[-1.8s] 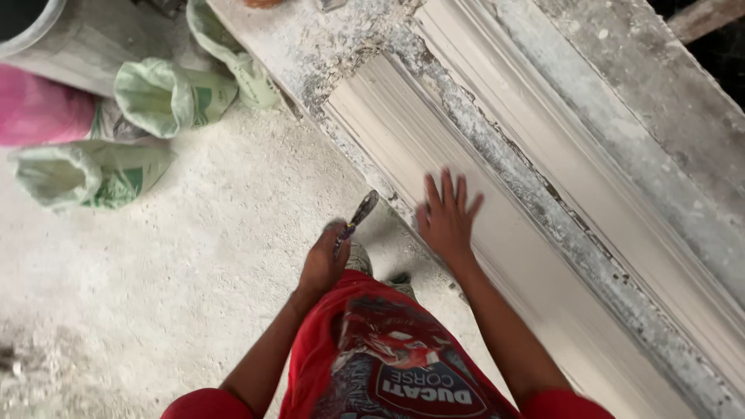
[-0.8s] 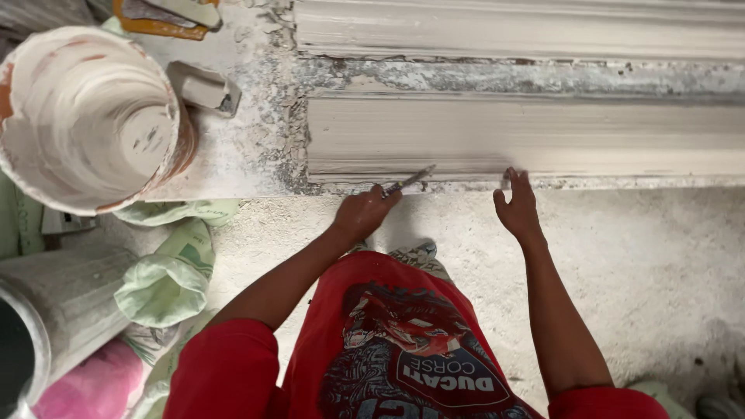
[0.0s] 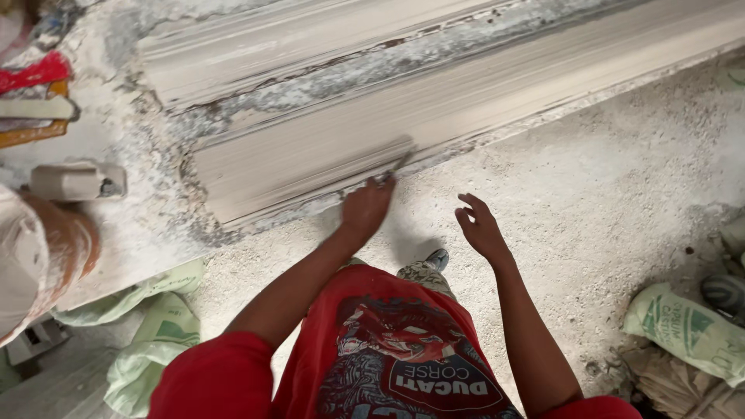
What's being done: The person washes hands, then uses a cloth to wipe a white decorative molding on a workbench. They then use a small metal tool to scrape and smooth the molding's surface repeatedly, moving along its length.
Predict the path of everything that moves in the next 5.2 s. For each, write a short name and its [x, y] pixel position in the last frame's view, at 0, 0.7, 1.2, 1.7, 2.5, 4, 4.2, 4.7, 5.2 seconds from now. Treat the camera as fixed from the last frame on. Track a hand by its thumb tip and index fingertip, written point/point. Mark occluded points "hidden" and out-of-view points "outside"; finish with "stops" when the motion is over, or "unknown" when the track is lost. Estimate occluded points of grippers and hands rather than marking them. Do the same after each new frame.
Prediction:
small metal putty knife: [390, 172] [506, 124] [583, 98] [612, 93] [611, 81] outside outside outside outside
left hand: [386, 189]/[391, 175] [504, 138]/[505, 129] [579, 119]/[580, 105] [603, 111]/[606, 101] [612, 96]/[609, 86] outside/[744, 52] outside outside outside
right hand: [455, 207]/[457, 190] [584, 186]/[581, 173] [620, 171]/[615, 162] [665, 140]/[660, 131] [738, 57]/[737, 39] outside outside outside outside

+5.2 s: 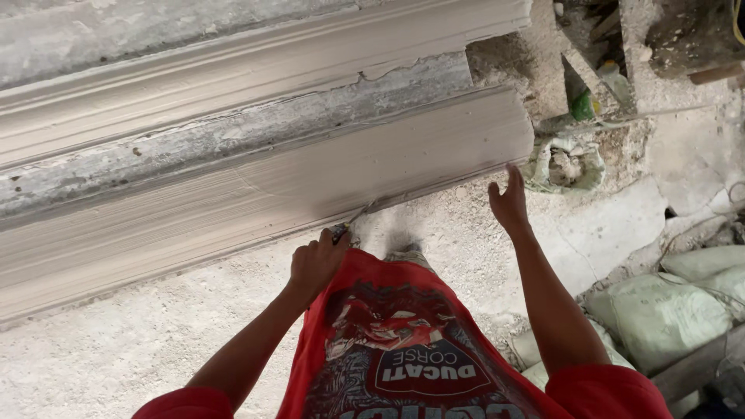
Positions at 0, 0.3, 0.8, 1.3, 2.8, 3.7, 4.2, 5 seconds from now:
small metal putty knife: [345, 227] [423, 200] [453, 183] [482, 171] [308, 297] outside outside outside
left hand: [341, 246]/[347, 231] [418, 223]/[423, 207] [458, 196]/[455, 188] [482, 186]/[485, 176] [318, 301]/[312, 296] outside/[139, 416] outside outside
right hand: [487, 175]/[508, 150] [495, 171]/[526, 143] [512, 166]/[519, 138] [517, 179]/[518, 154] [411, 227]/[406, 225] [122, 342]/[119, 329] outside outside

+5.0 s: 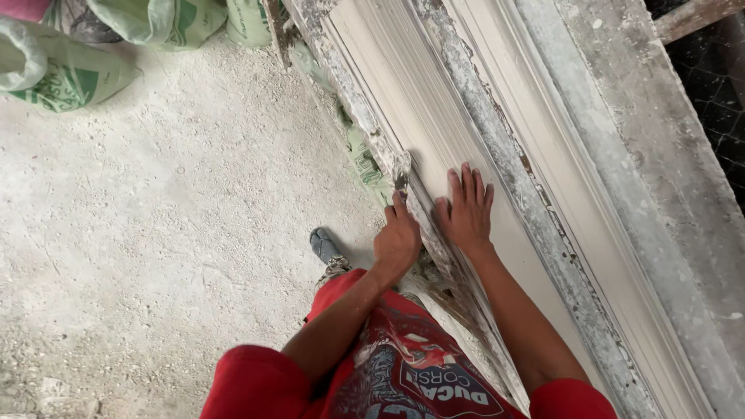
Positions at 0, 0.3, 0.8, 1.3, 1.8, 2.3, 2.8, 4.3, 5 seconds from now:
small metal putty knife: [400, 186] [353, 100] [334, 77] [342, 67] [333, 82] [335, 73] [311, 31] [399, 215] [516, 403]
left hand: [411, 214]/[391, 188] [362, 117]/[344, 103] [342, 93]/[333, 86] [346, 89]/[336, 81] [341, 96]/[324, 79] [349, 86]/[326, 67] [324, 47]/[315, 44] [377, 209]/[392, 216] [509, 411]/[520, 407]
right hand: [441, 199]/[453, 172] [442, 204]/[454, 177] [441, 205]/[453, 181] [441, 206]/[454, 182] [440, 205]/[451, 180] [437, 196]/[449, 169] [437, 202]/[451, 176] [385, 317]/[400, 320] outside

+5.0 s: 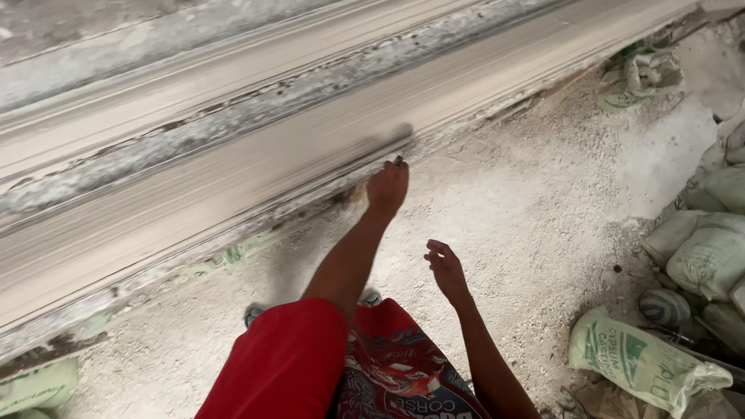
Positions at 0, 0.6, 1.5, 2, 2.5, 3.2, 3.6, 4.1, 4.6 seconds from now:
small metal putty knife: [399, 158] [441, 142] [498, 120] [555, 91] [593, 79] [575, 94] [573, 88] [580, 84] [598, 74]
left hand: [405, 165]/[403, 154] [446, 153]/[443, 146] [498, 136]/[497, 131] [558, 105]/[556, 100] [594, 90]/[592, 85] [579, 106]/[576, 100] [579, 103]/[576, 96] [586, 98]/[583, 94] [603, 89]/[600, 82]
right hand: [425, 242]/[424, 231] [486, 212]/[480, 206] [529, 149]/[520, 146] [604, 128]/[594, 125] [618, 96]/[606, 96] [618, 76]/[605, 77] [634, 65]/[615, 70] [649, 54]/[631, 57] [653, 32]/[637, 39]

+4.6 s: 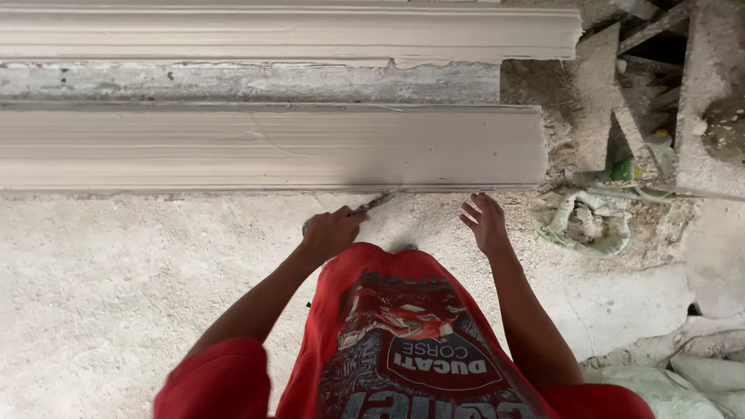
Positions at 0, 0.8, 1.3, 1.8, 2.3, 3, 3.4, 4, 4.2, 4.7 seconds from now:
small metal putty knife: [368, 206] [442, 208] [469, 207] [515, 205] [340, 239] [118, 364] [53, 321] outside outside outside
left hand: [356, 228]/[366, 218] [432, 223]/[439, 216] [470, 224]/[474, 217] [512, 218]/[510, 213] [347, 252]/[345, 223] [131, 359]/[115, 361] [45, 331]/[75, 317] outside outside outside
right hand: [475, 189]/[477, 183] [505, 210]/[495, 202] [523, 220]/[512, 210] [531, 227]/[521, 217] [465, 216]/[464, 208] [185, 273]/[189, 264] [90, 328]/[60, 298] outside outside outside

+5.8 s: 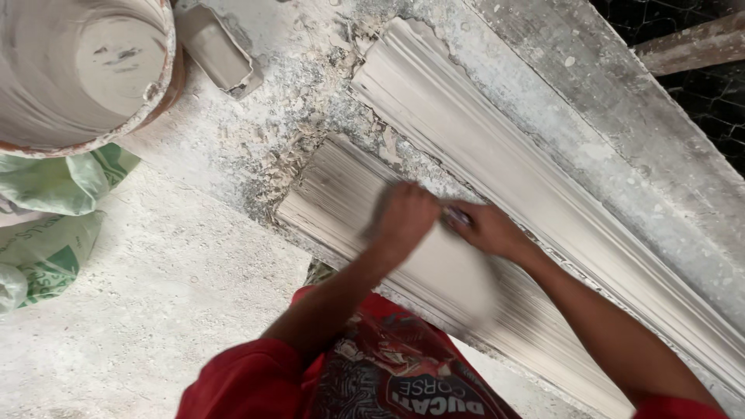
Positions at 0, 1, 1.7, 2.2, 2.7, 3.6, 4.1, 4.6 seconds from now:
small metal putty knife: [443, 209] [398, 186] [455, 221] [518, 274] [544, 292] [636, 346] [703, 406] [685, 400]
left hand: [418, 201]/[415, 206] [398, 198]/[401, 184] [453, 233]/[450, 218] [516, 273]/[513, 268] [543, 294]/[540, 288] [636, 355]/[627, 340] [699, 410]/[693, 398] [684, 400]/[681, 391]
right hand: [443, 223]/[435, 199] [540, 324]/[560, 325] [555, 351]/[568, 358] [556, 363]/[564, 368] [557, 368]/[559, 372] [610, 400]/outside outside outside

